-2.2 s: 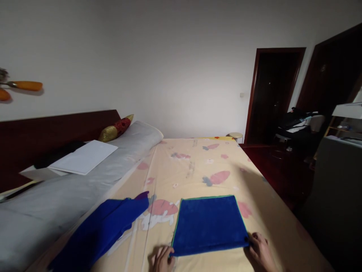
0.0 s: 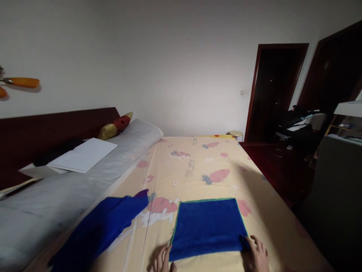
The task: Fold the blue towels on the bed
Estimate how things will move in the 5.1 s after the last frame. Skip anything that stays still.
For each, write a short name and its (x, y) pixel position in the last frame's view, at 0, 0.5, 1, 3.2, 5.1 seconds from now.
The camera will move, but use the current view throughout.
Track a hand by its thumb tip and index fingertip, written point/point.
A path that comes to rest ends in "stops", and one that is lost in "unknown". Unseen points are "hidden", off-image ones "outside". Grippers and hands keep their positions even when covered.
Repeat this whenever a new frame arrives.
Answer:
right hand: (247, 251)/(244, 238) (245, 238)/(244, 241) (219, 247)/(215, 244) (236, 239)/(234, 235) (212, 244)/(209, 233)

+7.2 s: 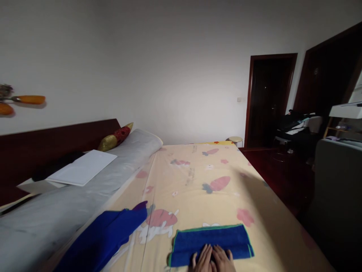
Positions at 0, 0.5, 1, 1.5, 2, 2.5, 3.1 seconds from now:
blue towel with green trim: (210, 243) (211, 244) (212, 243) (210, 243) (210, 241) (210, 240) (209, 254)
right hand: (214, 260)/(211, 250) (246, 251)/(243, 240) (239, 257)/(235, 246) (216, 253)/(213, 238) (241, 245)/(240, 232) (238, 249)/(235, 238) (224, 260)/(216, 244)

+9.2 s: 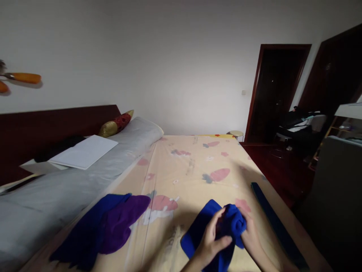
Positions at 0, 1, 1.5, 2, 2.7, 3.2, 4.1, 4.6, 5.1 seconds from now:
plain royal blue towel: (218, 230) (221, 219) (214, 239) (205, 182) (202, 223) (202, 233) stops
right hand: (232, 221)/(228, 211) (299, 214)/(295, 210) (286, 216)/(284, 215) (269, 178)/(267, 173) (268, 242)/(263, 245) (267, 244)/(263, 248) (227, 246)/(225, 230) outside/(200, 265) (207, 270)/(206, 270)

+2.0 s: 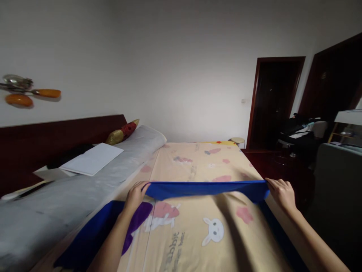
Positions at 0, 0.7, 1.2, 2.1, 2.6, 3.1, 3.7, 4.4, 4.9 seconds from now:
plain royal blue towel: (206, 189) (204, 233) (204, 244) stops
right hand: (268, 184)/(266, 180) (271, 253)/(267, 257) (270, 255)/(267, 260) (229, 257)/(227, 240) outside outside (232, 220)/(235, 211) (217, 215)/(218, 207) (242, 210)/(244, 203)

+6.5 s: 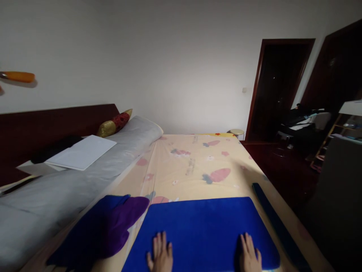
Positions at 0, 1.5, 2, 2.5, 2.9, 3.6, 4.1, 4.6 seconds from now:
plain royal blue towel: (202, 236) (208, 212) (201, 197) (204, 217) (206, 176) (210, 217) (211, 218) (211, 223)
left hand: (170, 243)/(167, 231) (194, 179)/(194, 182) (160, 177)/(158, 175) (173, 180)/(169, 178) (172, 175)/(170, 172) (186, 246)/(180, 248) (185, 249)/(183, 255) (183, 259)/(180, 268)

